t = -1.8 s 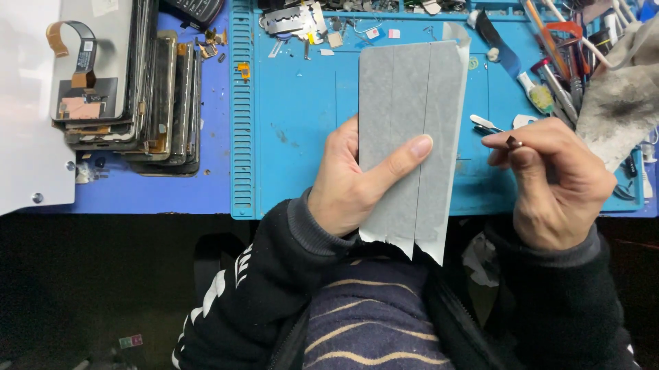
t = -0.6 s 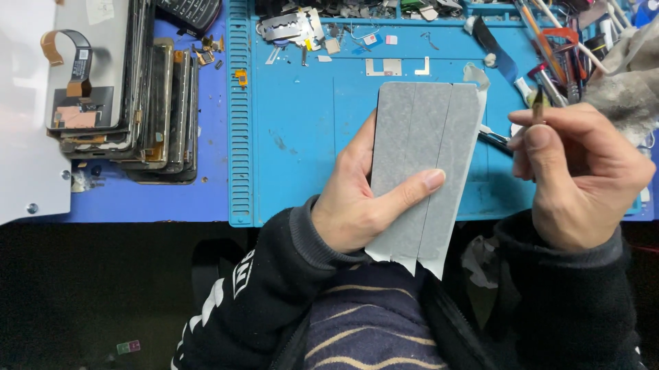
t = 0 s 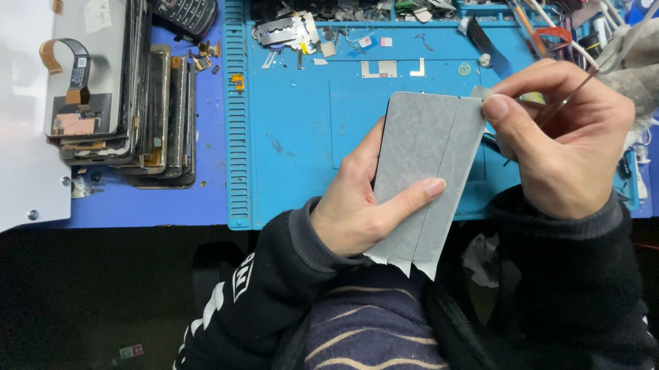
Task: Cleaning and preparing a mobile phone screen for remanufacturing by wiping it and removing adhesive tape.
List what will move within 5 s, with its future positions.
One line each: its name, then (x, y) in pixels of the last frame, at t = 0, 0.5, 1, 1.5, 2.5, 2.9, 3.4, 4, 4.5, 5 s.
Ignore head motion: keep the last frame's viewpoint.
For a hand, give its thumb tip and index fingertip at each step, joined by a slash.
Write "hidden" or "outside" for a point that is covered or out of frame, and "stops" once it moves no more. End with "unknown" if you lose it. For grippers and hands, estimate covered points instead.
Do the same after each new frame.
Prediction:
phone screen covered in masking tape: (424, 179) (427, 177) (416, 171) (418, 182) (420, 188) (400, 159) (356, 165) (378, 158) (399, 172) (388, 173)
thin craft knife: (561, 105) (572, 116) (586, 146) hidden hidden (636, 288) (634, 291) (625, 272) (605, 231) (489, 106)
crumpled scrap of masking tape: (481, 94) (495, 102) (542, 136) hidden hidden hidden hidden hidden hidden hidden
left hand: (436, 187)/(425, 110) (437, 186)/(428, 122) (429, 176)/(422, 113) (433, 185)/(428, 107) (443, 189)/(437, 122) (412, 175)/(390, 136) (384, 153)/(354, 148) (392, 165)/(367, 126) (408, 165)/(400, 98) (395, 165)/(397, 100)
right hand: (492, 100)/(500, 96) (507, 105)/(512, 108) (530, 143)/(553, 131) (523, 171)/(528, 162) (552, 265)/(555, 279) (624, 294)/(626, 303) (623, 302)/(633, 309) (608, 328)/(607, 327) (571, 229)/(565, 220) (487, 97)/(480, 100)

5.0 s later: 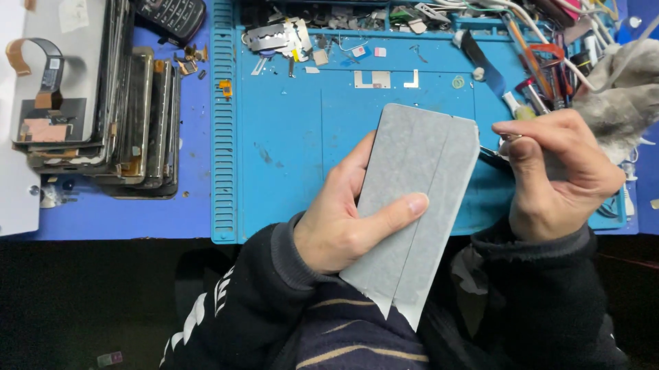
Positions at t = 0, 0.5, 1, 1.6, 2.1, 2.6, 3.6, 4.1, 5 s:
thin craft knife: (514, 138) (501, 146) (497, 144) (497, 151) (503, 149) (500, 154) (502, 157) (503, 160) (521, 164)
left hand: (419, 202)/(418, 129) (413, 201)/(419, 134) (415, 200)/(422, 137) (417, 199)/(422, 138) (417, 197)/(423, 136) (420, 200)/(427, 140) (415, 199)/(429, 146) (417, 197)/(431, 145) (420, 200)/(437, 149)
right hand: (512, 129)/(505, 130) (495, 137)/(497, 139) (492, 135)/(494, 139) (489, 142)/(494, 140) (495, 150)/(499, 141) (497, 148)/(498, 143) (492, 153)/(497, 146) (490, 156)/(498, 148) (514, 160)/(520, 148)

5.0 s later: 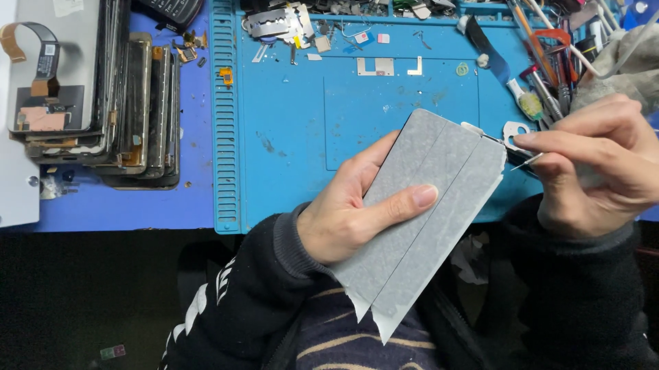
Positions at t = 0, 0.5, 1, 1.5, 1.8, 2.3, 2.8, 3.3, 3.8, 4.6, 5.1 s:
thin craft knife: (531, 159) (517, 164) (528, 162) (506, 159) (502, 167) (506, 168) (503, 175) (532, 164) (501, 174) (510, 171) (499, 178)
left hand: (429, 196)/(445, 143) (430, 194)/(447, 143) (421, 187)/(440, 136) (413, 175)/(434, 126) (413, 176)/(435, 128) (416, 179)/(436, 130) (414, 180)/(438, 133) (412, 179)/(436, 132) (414, 179)/(437, 132) (409, 179)/(434, 135) (410, 183)/(435, 139)
right hand: (524, 155)/(530, 143) (506, 161)/(519, 145) (506, 169)/(516, 151) (515, 141)/(509, 145) (504, 153)/(505, 152) (500, 153)/(505, 153) (502, 164)/(503, 161) (527, 164)/(519, 158) (498, 161)/(501, 158) (514, 156)/(511, 154) (497, 166)/(496, 159)

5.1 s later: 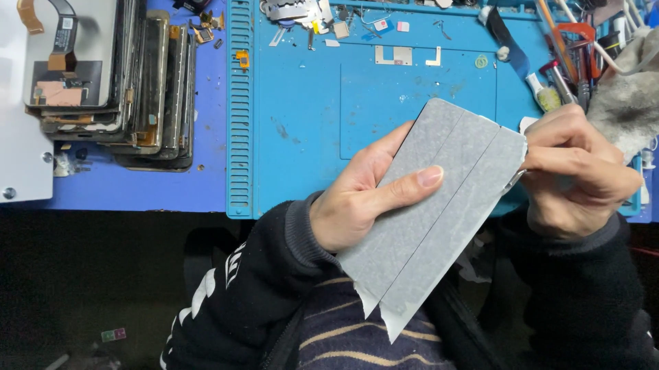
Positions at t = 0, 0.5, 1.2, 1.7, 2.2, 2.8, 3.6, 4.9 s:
phone screen covered in masking tape: (435, 210) (438, 204) (437, 206) (437, 205) (435, 203) (434, 200) (434, 199) (433, 190)
thin craft knife: (518, 176) (583, 157) (525, 173) (521, 170) (531, 172) (502, 179) (501, 182) (484, 194)
left hand: (432, 175)/(457, 132) (432, 166)/(454, 125) (435, 170)/(460, 127) (434, 169)/(455, 130) (431, 163)/(453, 127) (432, 162)/(452, 124) (432, 158)/(452, 126) (426, 153)/(443, 119)
right hand: (517, 163)/(517, 156) (580, 142)/(582, 141) (519, 159)/(526, 156) (516, 155)/(523, 153) (521, 157)/(520, 158) (506, 161)/(504, 160) (509, 162)/(505, 161) (481, 177)/(483, 175)

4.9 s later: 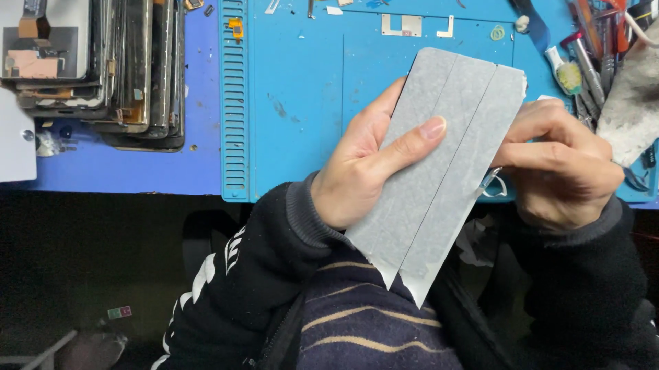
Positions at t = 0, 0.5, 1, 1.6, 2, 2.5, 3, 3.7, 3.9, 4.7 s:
thin craft knife: (493, 174) (540, 158) (489, 170) (488, 175) (487, 178) (486, 179) (489, 179) (495, 176) (499, 180) (485, 187)
left hand: (434, 127)/(453, 91) (422, 119)/(437, 80) (420, 125)/(435, 82) (422, 127)/(442, 95) (422, 124)/(442, 95) (419, 126)/(444, 95) (424, 125)/(446, 94) (421, 122)/(444, 93) (421, 124)/(443, 94) (428, 129)/(451, 99)
right hand: (491, 156)/(493, 153) (556, 135)/(540, 144) (489, 155)/(490, 149) (485, 171)/(487, 161) (486, 164)/(489, 158) (500, 167)/(484, 159) (487, 172)/(484, 158) (489, 174)/(491, 160) (502, 169)/(495, 154) (475, 188)/(481, 168)

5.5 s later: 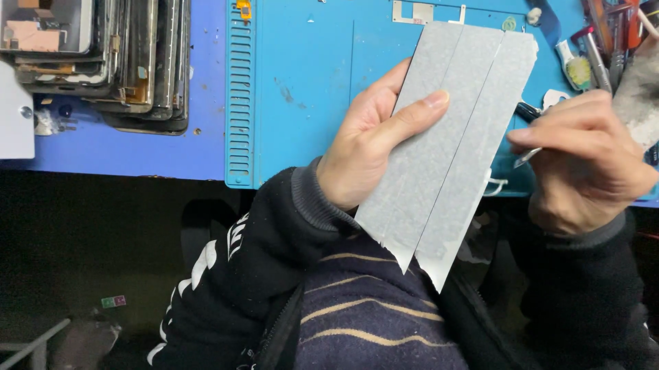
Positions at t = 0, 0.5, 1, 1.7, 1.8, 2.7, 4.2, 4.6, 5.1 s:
phone screen covered in masking tape: (449, 147) (446, 143) (442, 139) (451, 135) (451, 135) (446, 121) (466, 105) (454, 113) (450, 107)
thin craft knife: (528, 155) (490, 179) (516, 169) (530, 165) (490, 173) (593, 133) (499, 158) (484, 162) (525, 130)
left hand: (434, 102)/(456, 72) (432, 100)/(455, 74) (421, 100)/(443, 68) (441, 106)/(460, 75) (442, 104)/(458, 70) (441, 117)/(440, 52) (439, 112)/(468, 68) (432, 102)/(462, 70) (432, 98)/(459, 61)
right hand: (536, 129)/(530, 129) (493, 160)/(484, 160) (534, 140)/(513, 143) (543, 160)/(528, 143) (503, 154)/(495, 151) (549, 148)/(531, 133) (496, 141)/(508, 138) (489, 160)/(491, 148) (544, 121)/(541, 102)

